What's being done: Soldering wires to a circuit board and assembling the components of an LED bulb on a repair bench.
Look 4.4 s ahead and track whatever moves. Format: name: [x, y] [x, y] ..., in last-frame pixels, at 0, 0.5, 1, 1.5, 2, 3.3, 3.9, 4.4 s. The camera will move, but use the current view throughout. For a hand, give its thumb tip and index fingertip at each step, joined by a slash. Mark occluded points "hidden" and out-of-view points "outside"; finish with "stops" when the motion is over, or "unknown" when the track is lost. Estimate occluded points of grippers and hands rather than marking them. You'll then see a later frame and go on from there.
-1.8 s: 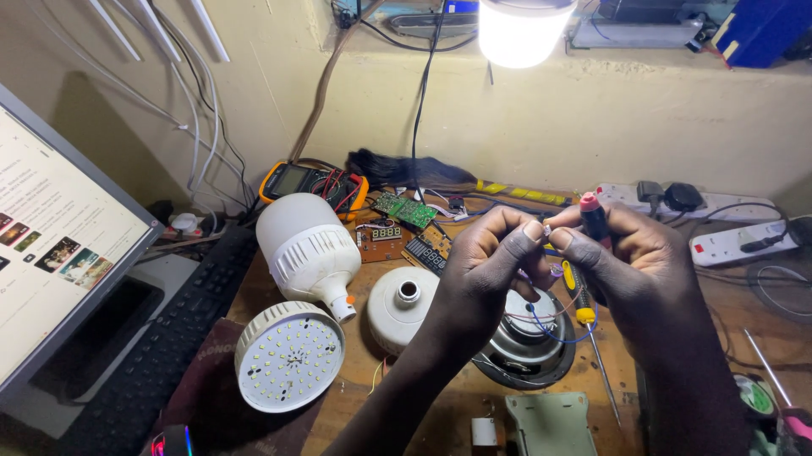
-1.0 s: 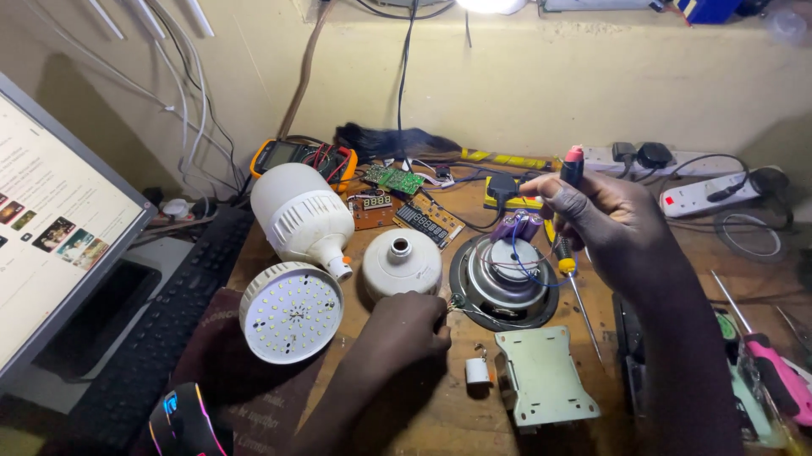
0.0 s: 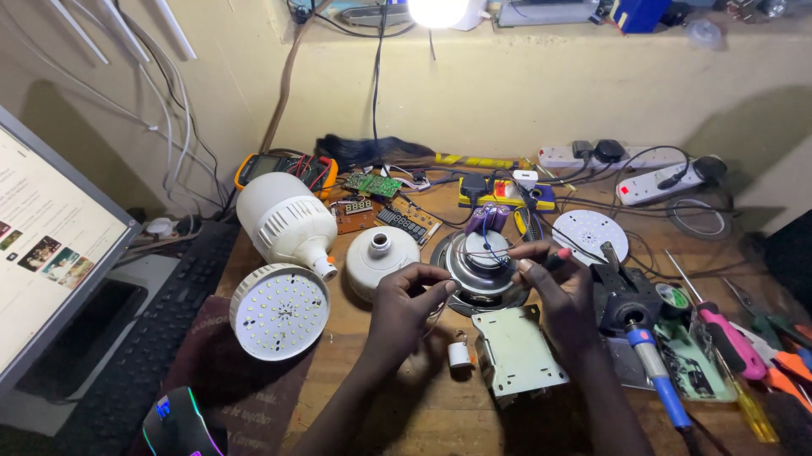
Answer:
small red and black screwdriver: [553, 261] [486, 281] [499, 268] [580, 294] [539, 320] [550, 327] stops
small green circuit board with wires: [448, 290] [461, 290] [470, 294] [503, 319] [505, 321] [530, 329] stops
left hand: [453, 288]/[450, 278] [459, 287]/[456, 280] [467, 291]/[465, 284] [499, 319]/[503, 314] [512, 331]/[510, 315] [533, 342]/[537, 321] stops
right hand: [519, 258]/[511, 253] [475, 287]/[463, 275] [482, 275]/[476, 279] [545, 301]/[556, 288] [541, 332]/[541, 310] [706, 370]/[735, 402] [699, 380]/[732, 403] [733, 384]/[734, 397]

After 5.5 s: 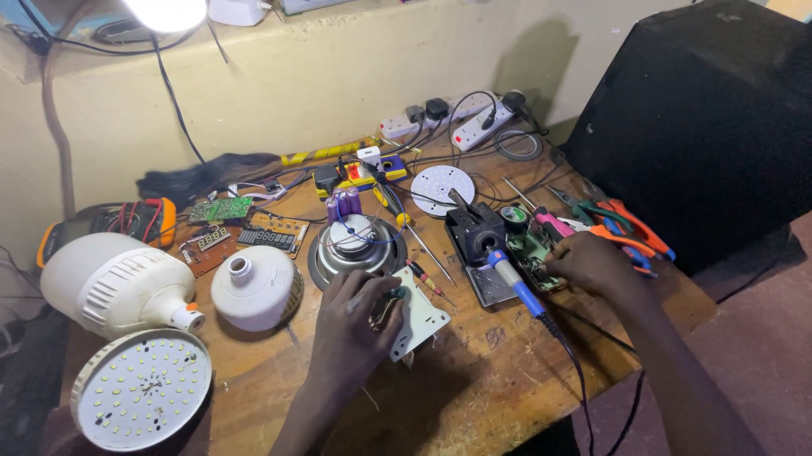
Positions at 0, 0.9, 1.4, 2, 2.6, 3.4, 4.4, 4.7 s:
small green circuit board with wires: [396, 294] [395, 295] [396, 294] [396, 295] [396, 294] [396, 295] [364, 293] [362, 287]
left hand: [403, 301]/[397, 282] [403, 302]/[397, 283] [402, 302]/[397, 283] [401, 301]/[397, 284] [402, 303]/[396, 283] [401, 304]/[397, 283] [369, 304]/[362, 286] [370, 299]/[360, 276]
right hand: [544, 267]/[551, 273] [552, 256]/[576, 269] [549, 263]/[557, 266] [551, 255]/[552, 258] [543, 264]/[569, 265] [556, 245]/[574, 258] [384, 280]/[379, 271] [387, 282]/[384, 277]

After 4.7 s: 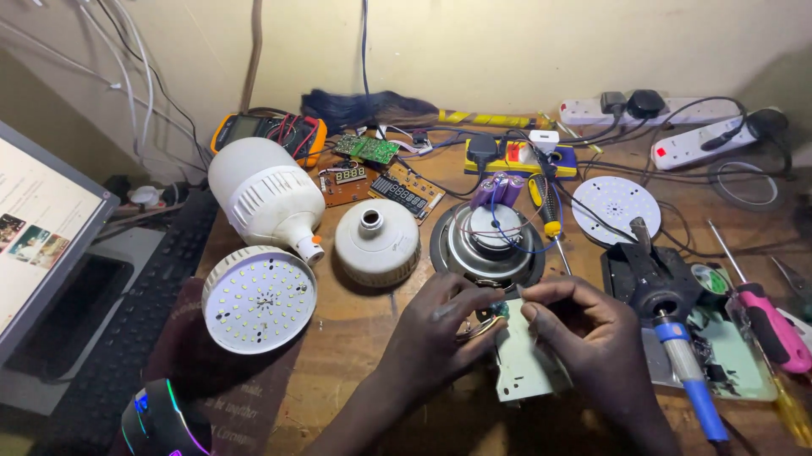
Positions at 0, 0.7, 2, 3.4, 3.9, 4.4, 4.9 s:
small thin metal blade: [514, 293] [514, 293] [505, 294] [503, 301] stops
right hand: [526, 312]/[524, 303] [535, 300]/[529, 287] [525, 306]/[518, 297] [514, 309]/[508, 304] stops

